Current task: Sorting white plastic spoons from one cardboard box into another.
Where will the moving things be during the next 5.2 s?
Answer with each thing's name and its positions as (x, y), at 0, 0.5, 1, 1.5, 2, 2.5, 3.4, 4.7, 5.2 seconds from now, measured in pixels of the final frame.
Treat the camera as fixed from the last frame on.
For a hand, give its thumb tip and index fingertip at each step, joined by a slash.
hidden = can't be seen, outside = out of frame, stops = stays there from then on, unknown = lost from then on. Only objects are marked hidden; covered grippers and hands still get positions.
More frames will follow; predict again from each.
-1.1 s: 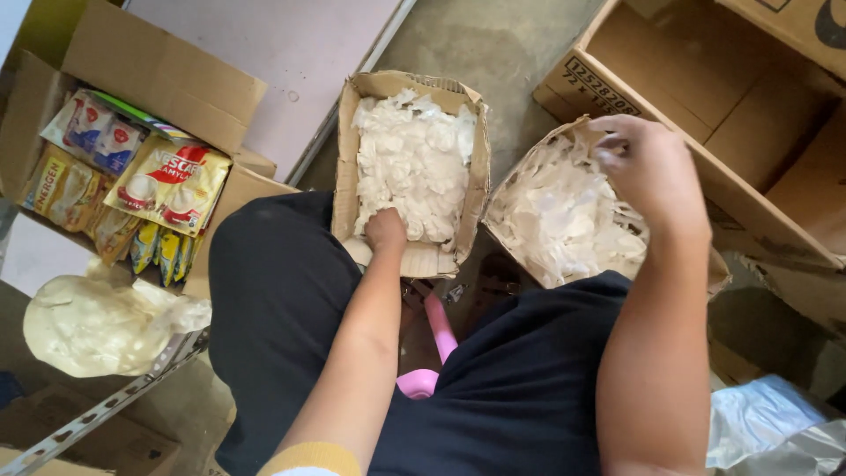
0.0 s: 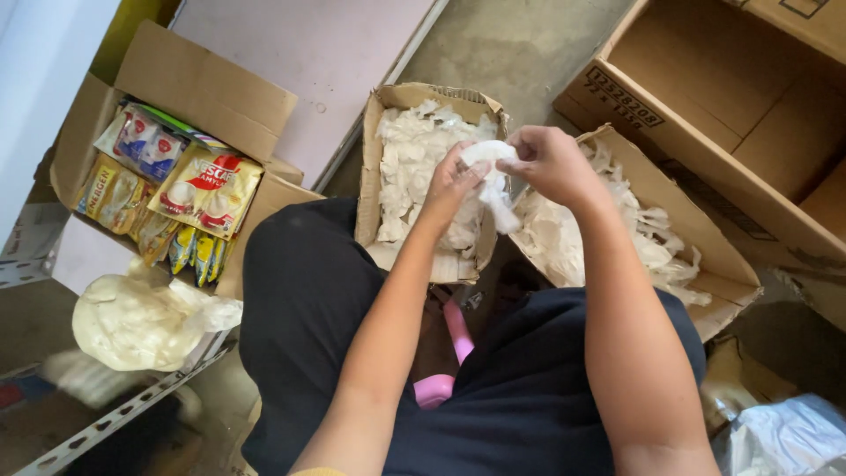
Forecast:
small plastic bag of white spoons: (493, 175) (470, 160) (526, 126) (532, 156) (500, 155) (504, 143) hidden hidden hidden
left hand: (485, 166)/(484, 148) (483, 152)/(479, 147) (434, 181)/(435, 181) (459, 184)/(450, 187) (509, 145)/(511, 144) (490, 143)/(495, 140) (443, 215)/(404, 201) (482, 158)/(484, 155) (431, 156)/(440, 161)
right hand: (501, 166)/(511, 157) (491, 180)/(488, 173) (544, 136)/(539, 125) (546, 134)/(532, 117) (516, 163)/(511, 150) (512, 141)/(515, 132) (702, 227)/(691, 200) (501, 158)/(502, 151) (520, 157)/(516, 151)

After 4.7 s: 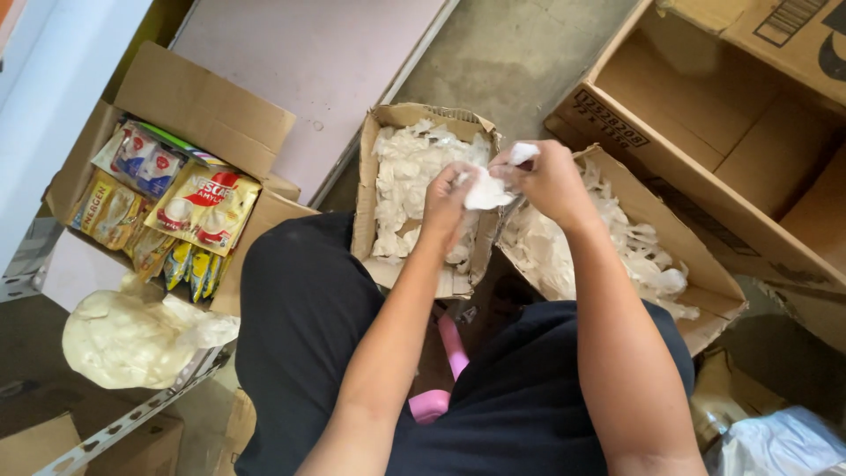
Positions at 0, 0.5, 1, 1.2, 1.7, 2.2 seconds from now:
small plastic bag of white spoons: (490, 186) (486, 182) (517, 167) (532, 153) (522, 158) (513, 164)
left hand: (477, 173)/(479, 170) (427, 170)/(436, 176) (449, 215)/(444, 201) (453, 203)/(448, 202) (519, 165)/(515, 157) (491, 160)/(493, 155)
right hand: (495, 174)/(495, 168) (512, 174)/(509, 168) (523, 163)/(524, 146) (522, 165)/(520, 151) (520, 175)/(537, 164) (520, 162)/(528, 164)

